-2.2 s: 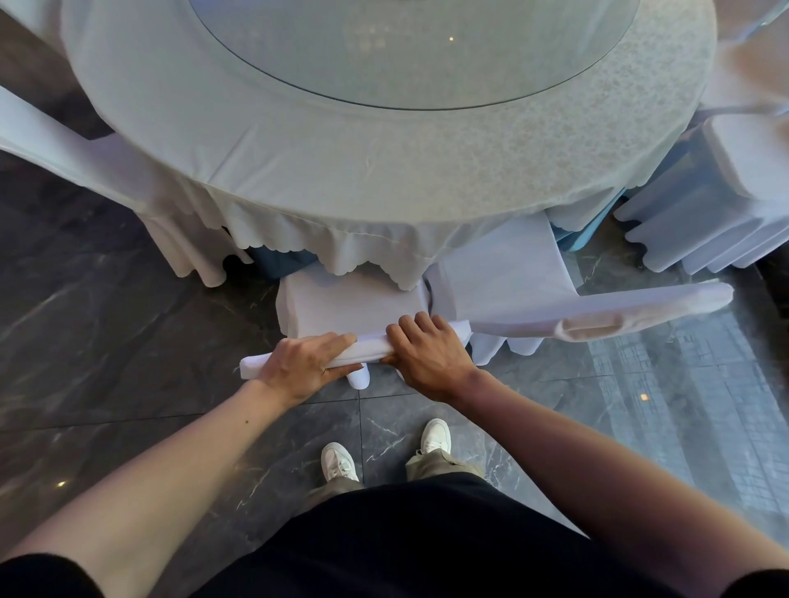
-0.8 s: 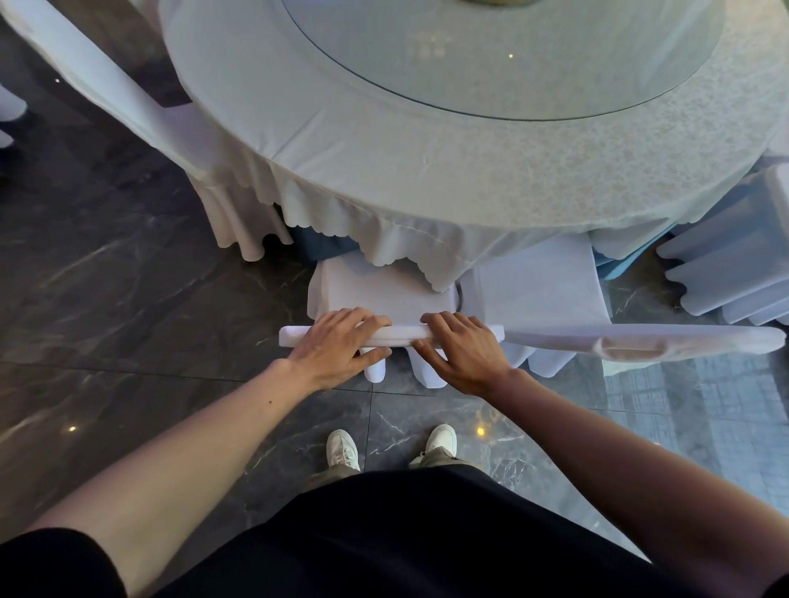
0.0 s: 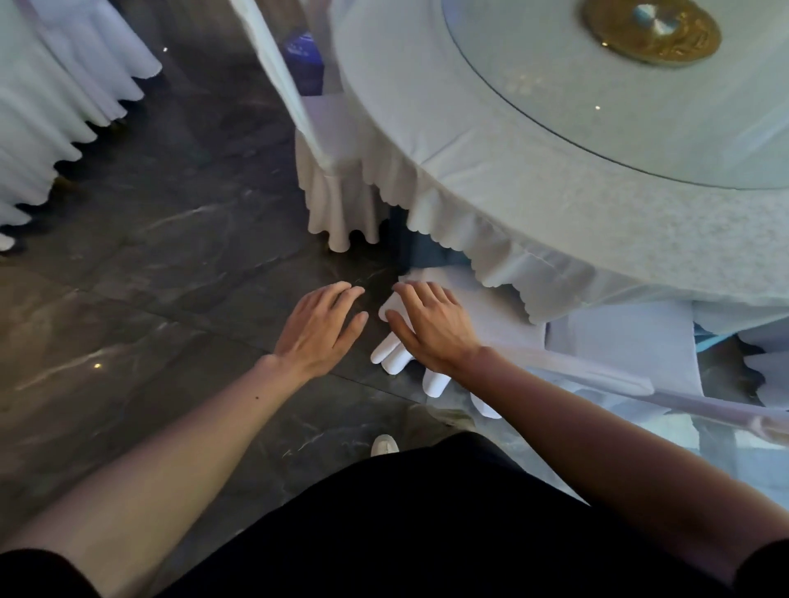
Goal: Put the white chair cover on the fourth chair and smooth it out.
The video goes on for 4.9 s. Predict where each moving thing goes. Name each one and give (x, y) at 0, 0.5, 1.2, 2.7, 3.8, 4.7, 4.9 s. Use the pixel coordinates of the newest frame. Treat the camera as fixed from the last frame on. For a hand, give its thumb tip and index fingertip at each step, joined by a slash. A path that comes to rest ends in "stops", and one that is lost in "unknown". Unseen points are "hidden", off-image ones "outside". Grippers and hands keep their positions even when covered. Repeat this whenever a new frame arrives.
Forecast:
white-covered banquet chair: (320, 31) (320, 31) (320, 31) (320, 31) (341, 19) (322, 9) (322, 13)
left hand: (356, 311)/(353, 290) (222, 209)/(220, 198) (85, 56)/(102, 54) outside outside outside outside
right hand: (385, 307)/(393, 289) (248, 199)/(260, 184) (121, 47)/(143, 41) outside outside outside outside

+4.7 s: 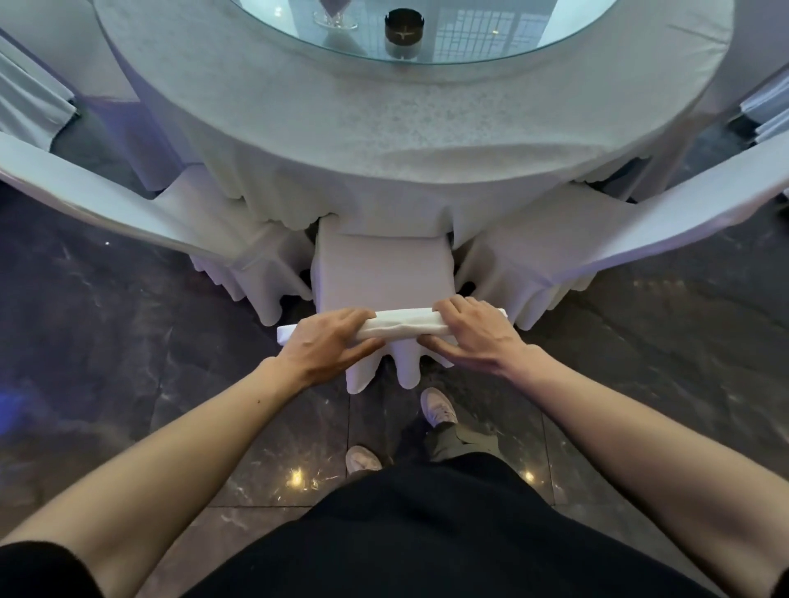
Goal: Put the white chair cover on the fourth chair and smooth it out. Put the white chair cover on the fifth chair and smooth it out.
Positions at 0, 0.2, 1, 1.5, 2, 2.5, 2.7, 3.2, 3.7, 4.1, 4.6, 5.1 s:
white-covered banquet chair: (385, 302) (386, 303) (388, 269) (387, 266) (381, 267) (380, 267) (381, 274) stops
white-covered banquet chair: (579, 244) (579, 244) (579, 244) (579, 244) (579, 244) (579, 244) (579, 244) (579, 244) (579, 244) (579, 244) (591, 227) (585, 221)
left hand: (380, 341)/(374, 317) (380, 337)/(370, 316) (370, 263)/(362, 245) (372, 259)/(364, 249) (359, 259)/(347, 256) (362, 262)/(354, 248) (378, 273)/(374, 246) (525, 269)/(515, 237) outside/(767, 228) outside outside outside/(782, 165)
right hand: (420, 335)/(439, 315) (410, 327)/(429, 313) (401, 247)/(425, 248) (395, 257)/(421, 252) (374, 267)/(405, 260) (390, 268)/(408, 259) (411, 275)/(422, 249) (567, 269)/(570, 235) outside outside outside outside

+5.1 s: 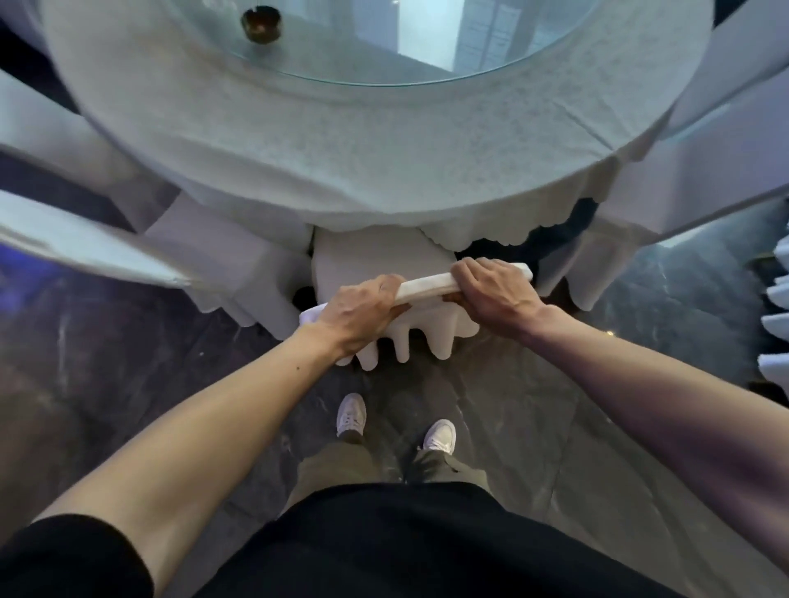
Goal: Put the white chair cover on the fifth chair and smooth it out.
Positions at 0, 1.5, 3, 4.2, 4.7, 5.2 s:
white-covered banquet chair: (401, 281) (321, 321) (318, 302) stops
left hand: (406, 301)/(398, 284) (149, 353)/(174, 341) (154, 295)/(177, 307) (50, 339)/(76, 307) outside outside
right hand: (444, 291)/(459, 279) (183, 403)/(221, 375) (187, 349)/(209, 333) (112, 353)/(128, 309) outside outside

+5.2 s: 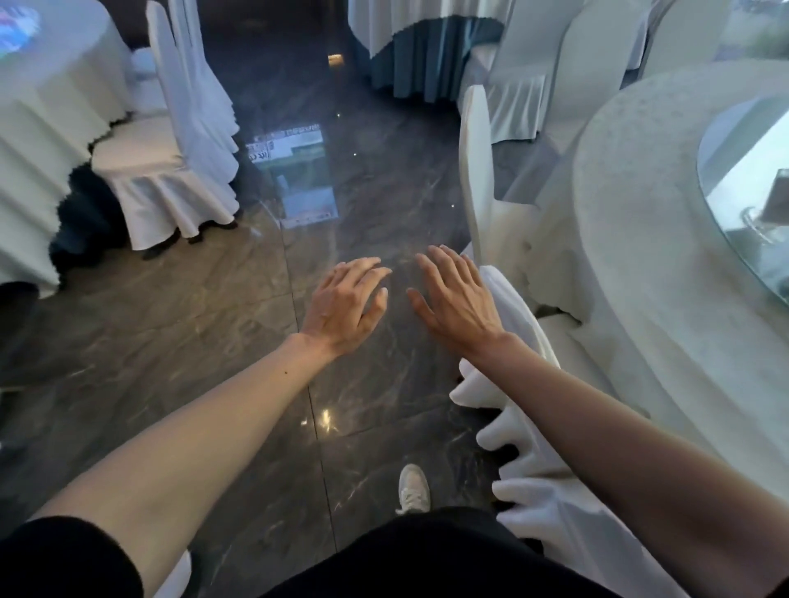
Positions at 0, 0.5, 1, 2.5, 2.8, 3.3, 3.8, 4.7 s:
white-covered banquet chair: (493, 216) (493, 216) (493, 216) (497, 211) (489, 216) (476, 243) (474, 250) (475, 251)
left hand: (379, 279)/(381, 265) (350, 147)/(357, 144) (358, 87)/(372, 86) (464, 110)/(477, 110) (454, 120)/(464, 117) (437, 157)/(449, 159) (435, 174)/(449, 175) (431, 175)/(449, 176)
right hand: (412, 284)/(423, 254) (373, 151)/(390, 136) (384, 90)/(409, 88) (465, 111)/(475, 119) (455, 125)/(466, 131) (442, 164)/(456, 170) (442, 182)/(455, 186) (437, 189)/(452, 195)

